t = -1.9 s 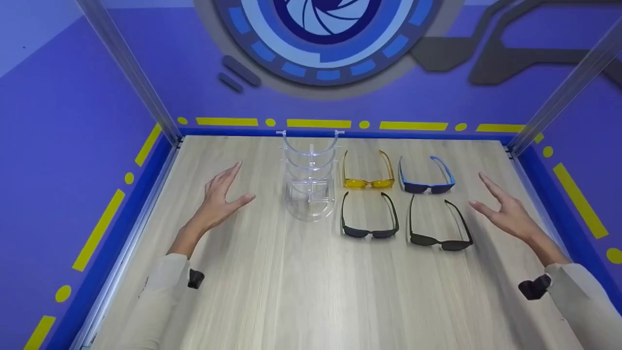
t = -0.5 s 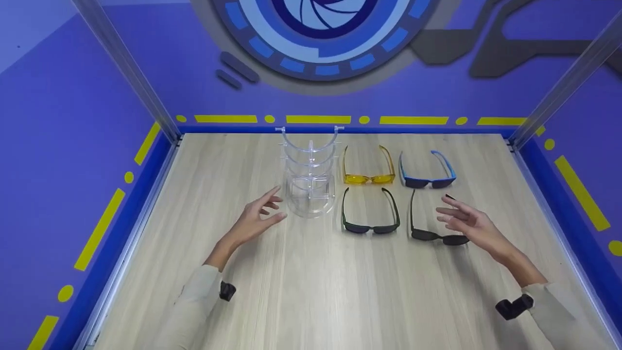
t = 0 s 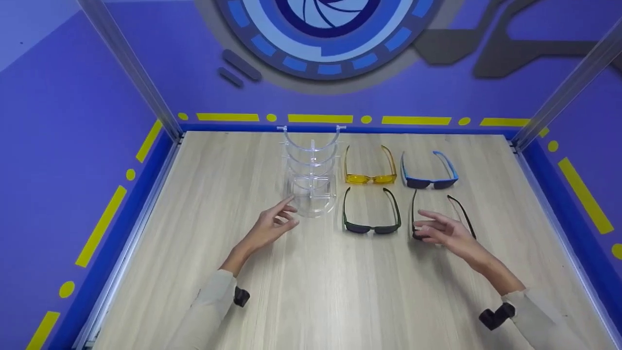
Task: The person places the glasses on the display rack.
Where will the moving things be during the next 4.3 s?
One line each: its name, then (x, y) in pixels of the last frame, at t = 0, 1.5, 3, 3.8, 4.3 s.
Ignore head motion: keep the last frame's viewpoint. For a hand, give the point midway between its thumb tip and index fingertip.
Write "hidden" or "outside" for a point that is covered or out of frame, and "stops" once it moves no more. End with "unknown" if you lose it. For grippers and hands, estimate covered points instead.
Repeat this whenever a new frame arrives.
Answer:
left hand: (299, 212) (346, 216) (339, 215) stops
right hand: (424, 224) (403, 236) (396, 229) stops

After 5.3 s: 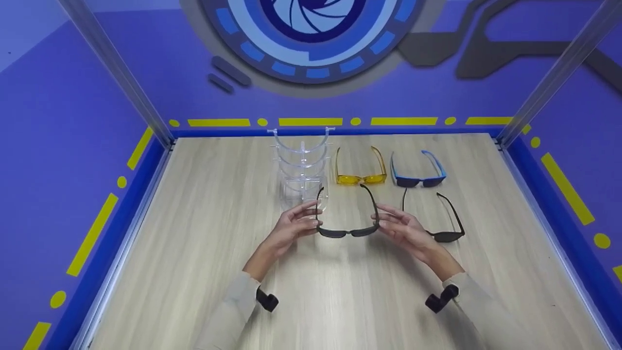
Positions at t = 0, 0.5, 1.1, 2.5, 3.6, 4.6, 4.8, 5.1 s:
black sunglasses with green trim: (348, 232) (340, 233) (331, 231) (310, 220) (302, 204) (301, 195) stops
left hand: (321, 216) (312, 217) (304, 216) (285, 208) (278, 195) (279, 187) stops
right hand: (381, 218) (373, 218) (365, 215) (343, 206) (334, 193) (332, 188) stops

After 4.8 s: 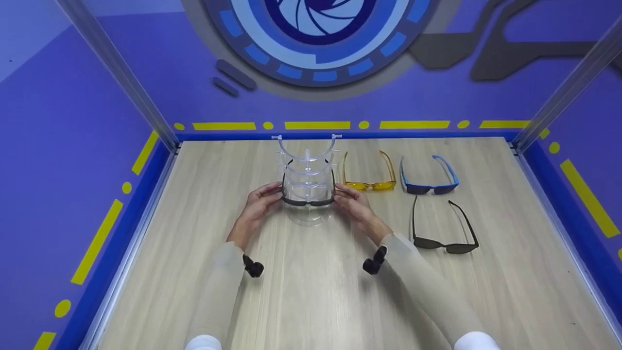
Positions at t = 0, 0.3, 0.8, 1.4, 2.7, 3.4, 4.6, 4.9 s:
left hand: (285, 193) (285, 193) (283, 194) (277, 206) (348, 219) (385, 224) (415, 227) (413, 230)
right hand: (339, 195) (339, 195) (342, 197) (355, 204) (448, 199) (500, 220) (477, 237) (474, 239)

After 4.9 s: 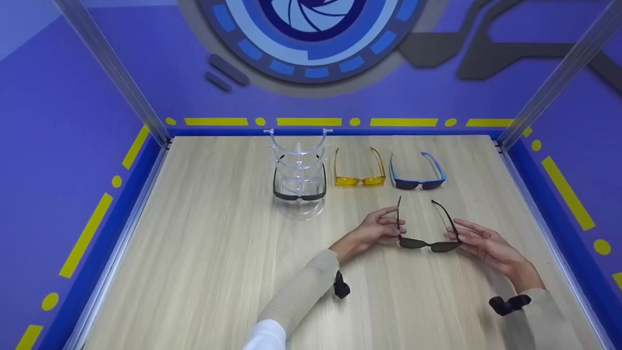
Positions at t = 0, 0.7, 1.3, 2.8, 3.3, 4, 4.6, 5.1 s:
black sunglasses: (429, 245) (419, 247) (404, 249) (354, 250) (347, 246) (334, 241) (323, 240) (312, 235)
left hand: (402, 223) (392, 224) (378, 227) (327, 227) (319, 225) (306, 220) (294, 220) (283, 217)
right hand: (459, 232) (450, 235) (437, 236) (391, 234) (385, 232) (370, 227) (359, 223) (348, 218)

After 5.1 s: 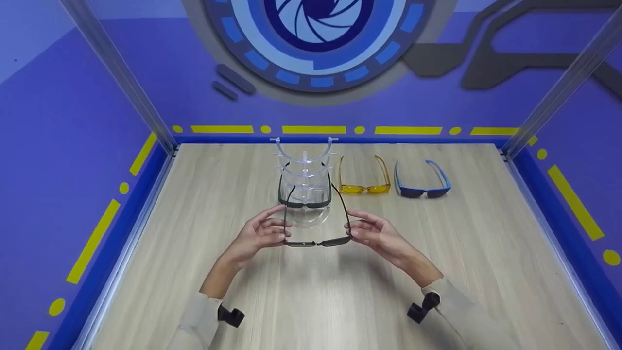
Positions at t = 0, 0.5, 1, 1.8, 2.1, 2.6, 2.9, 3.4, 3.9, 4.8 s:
black sunglasses: (318, 243) (310, 239) (305, 231) (302, 215) (304, 205) (306, 193) stops
left hand: (288, 224) (281, 221) (277, 217) (276, 201) (276, 193) (279, 182) (279, 180) (279, 181) (279, 183) (268, 193)
right hand: (353, 226) (344, 223) (340, 218) (338, 206) (338, 197) (339, 186) (338, 184) (338, 186) (338, 187) (351, 193)

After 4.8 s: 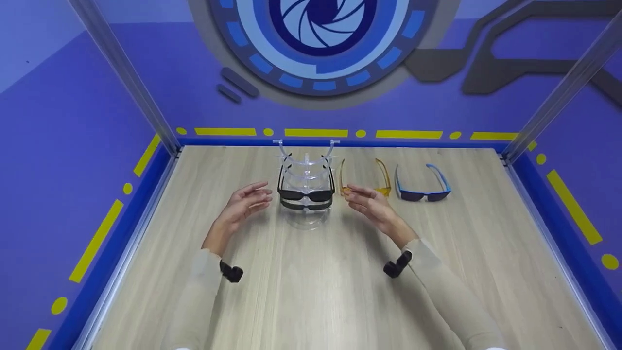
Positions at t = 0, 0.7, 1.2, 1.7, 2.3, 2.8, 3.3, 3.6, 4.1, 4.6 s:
yellow glasses: (367, 191) (367, 191) (367, 191) (367, 191) (367, 191) (367, 191) (367, 191) (367, 191) (366, 191) (368, 203)
left hand: (270, 194) (272, 224) (294, 227) (322, 230) (349, 224) (352, 211) (352, 206) (352, 204) (352, 202) (353, 212)
right hand: (352, 195) (385, 220) (403, 227) (409, 230) (411, 229) (401, 216) (393, 204) (392, 199) (393, 199) (396, 211)

